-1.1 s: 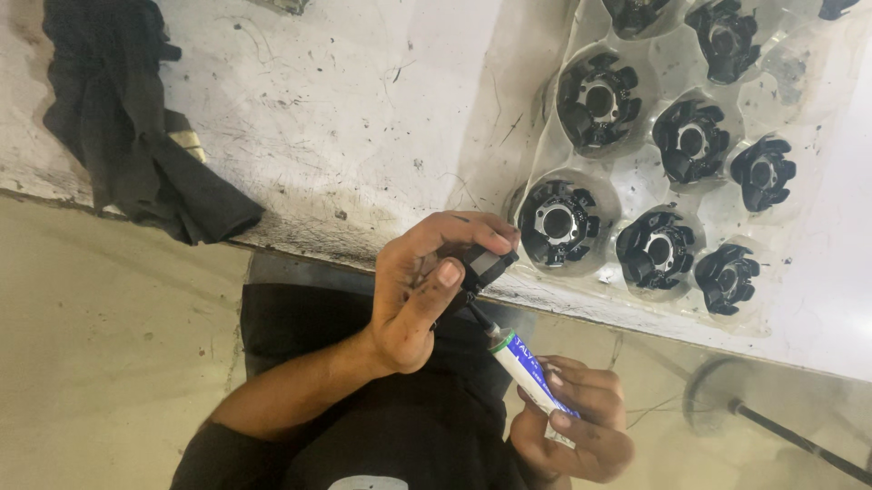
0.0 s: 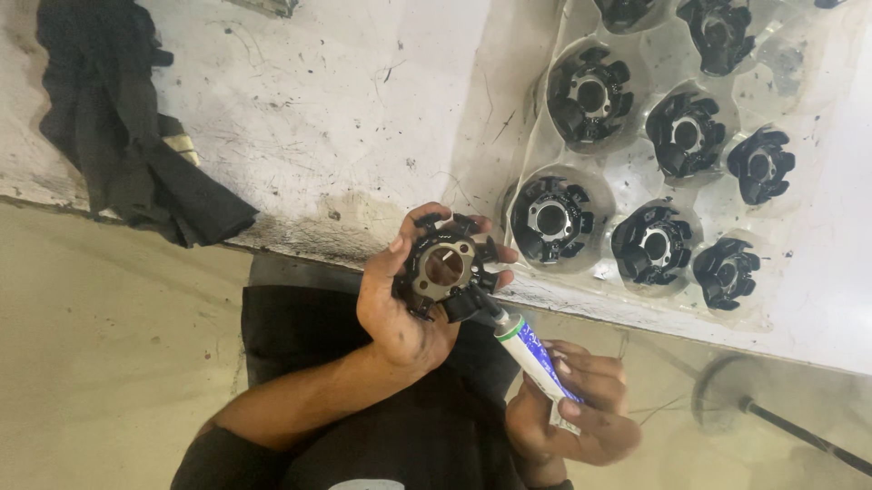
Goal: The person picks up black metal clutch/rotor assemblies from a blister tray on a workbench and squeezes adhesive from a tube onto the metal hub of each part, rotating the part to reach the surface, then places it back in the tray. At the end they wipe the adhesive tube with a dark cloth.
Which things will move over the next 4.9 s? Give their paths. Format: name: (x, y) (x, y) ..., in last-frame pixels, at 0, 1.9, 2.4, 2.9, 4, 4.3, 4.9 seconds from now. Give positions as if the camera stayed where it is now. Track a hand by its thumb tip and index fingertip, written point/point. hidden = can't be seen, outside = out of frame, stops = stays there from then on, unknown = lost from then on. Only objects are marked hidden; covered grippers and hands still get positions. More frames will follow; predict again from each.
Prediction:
white and blue adhesive tube: (533, 358) (618, 352) (612, 352) (631, 368) (546, 360) (542, 364) (551, 367)
black rotor with metal hub: (446, 267) hidden (790, 72) stops
right hand: (537, 358)/(572, 393) (621, 365)/(650, 384) (614, 365)/(642, 385) (637, 385)/(661, 389) (553, 380)/(589, 370) (550, 375)/(592, 398) (553, 360)/(596, 400)

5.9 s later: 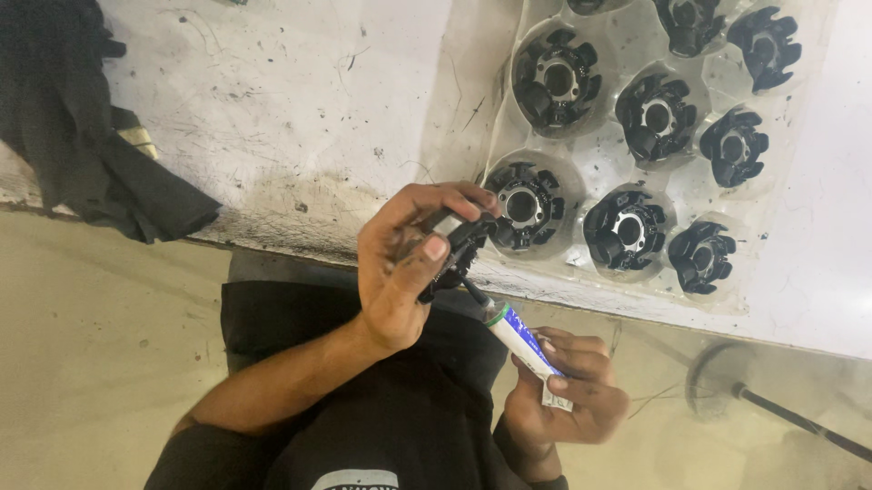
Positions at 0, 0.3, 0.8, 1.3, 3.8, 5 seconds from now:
white and blue adhesive tube: (523, 343) (522, 346) (525, 340) (525, 345) (535, 305) (514, 359)
black rotor with metal hub: (451, 253) (437, 251) (437, 256) (431, 256) hidden outside
left hand: (437, 241)/(464, 217) (396, 235)/(435, 194) (389, 232)/(439, 200) (389, 225)/(435, 201) unknown
right hand: (523, 337)/(568, 375) (525, 341)/(571, 376) (526, 347)/(576, 376) (524, 352)/(575, 379) (532, 313)/(559, 334) (528, 357)/(561, 394)

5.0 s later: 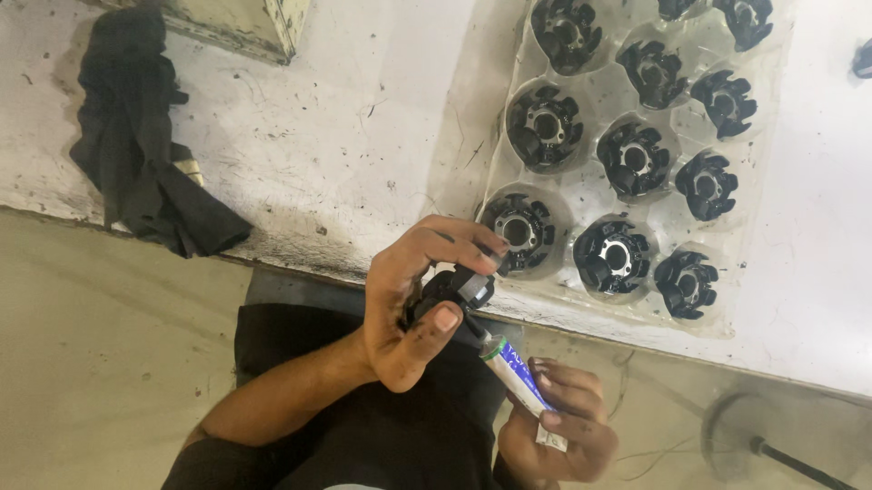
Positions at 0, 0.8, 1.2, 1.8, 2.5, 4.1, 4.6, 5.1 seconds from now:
white and blue adhesive tube: (515, 377) (518, 376) (520, 378) (549, 377) (533, 375) (506, 349) (494, 363) (522, 338)
black rotor with metal hub: (451, 293) (460, 276) (460, 274) (444, 280) (443, 281) hidden hidden hidden
left hand: (454, 307)/(478, 263) (457, 281)/(483, 259) (451, 278)/(478, 254) (401, 256)/(446, 230) (402, 253)/(448, 233) unknown
right hand: (528, 376)/(560, 409) (521, 371)/(556, 405) (534, 375)/(562, 409) (559, 373)/(597, 412) (532, 376)/(577, 410) (519, 359)/(539, 370) (515, 366)/(535, 380) (526, 345)/(549, 361)

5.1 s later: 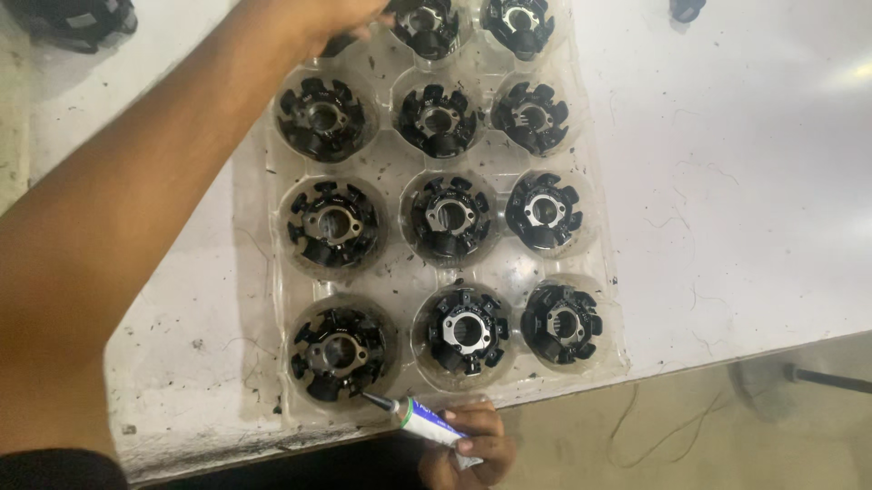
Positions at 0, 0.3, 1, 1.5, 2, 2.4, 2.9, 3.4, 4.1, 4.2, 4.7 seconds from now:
white and blue adhesive tube: (431, 425) (463, 402) (452, 451) (420, 473) (396, 489) outside outside outside outside (408, 485) (407, 481)
black rotor with metal hub: hidden (368, 240) (220, 423) (216, 416) (206, 475) (215, 470) (229, 455) (229, 448) (255, 431) (254, 430) (251, 424)
right hand: (436, 433)/(468, 441) (474, 417)/(502, 414) (448, 474)/(491, 454) outside/(471, 483) outside (396, 486)/outside (397, 486)/outside (399, 481)/outside (425, 476)/outside (412, 471)/outside (413, 464)/outside

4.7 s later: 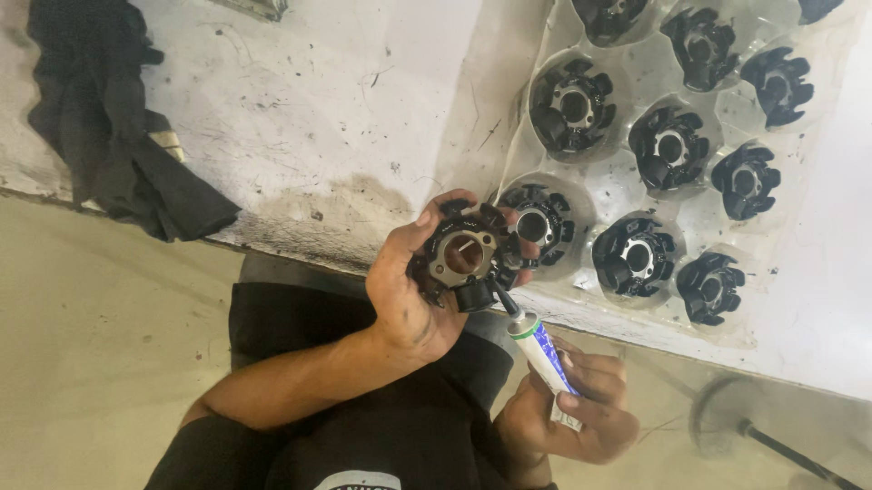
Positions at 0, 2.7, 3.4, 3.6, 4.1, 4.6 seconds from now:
white and blue adhesive tube: (542, 357) (504, 328) (575, 329) (539, 343) (511, 393) (493, 389)
black rotor with metal hub: hidden hidden (458, 173) (432, 233) (433, 312) (430, 319)
right hand: (550, 346)/(576, 389) (494, 345)/(518, 359) (570, 339)/(598, 354) (541, 367)/(575, 366) (509, 390)/(550, 430) (515, 402)/(522, 427)

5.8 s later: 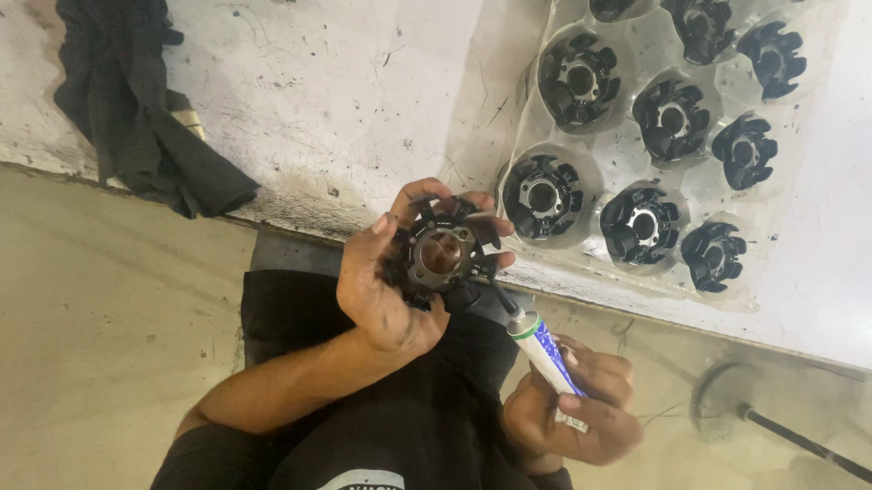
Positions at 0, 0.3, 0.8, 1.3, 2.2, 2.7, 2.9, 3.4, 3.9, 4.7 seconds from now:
white and blue adhesive tube: (545, 355) (522, 342) (520, 337) (513, 335) (550, 295) (545, 295) (543, 296) (538, 296) (486, 308) (455, 252)
left hand: (382, 219)/(445, 197) (390, 210)/(452, 195) (388, 204)/(451, 196) (387, 200)/(452, 198) unknown
right hand: (547, 347)/(576, 391) (525, 337)/(552, 373) (524, 333)/(553, 369) (521, 335)/(546, 372) (549, 300)/(559, 328) (527, 300)/(544, 312) (521, 301)/(539, 313) (535, 304)/(553, 328) (496, 328)/(532, 323) (457, 264)/(478, 282)

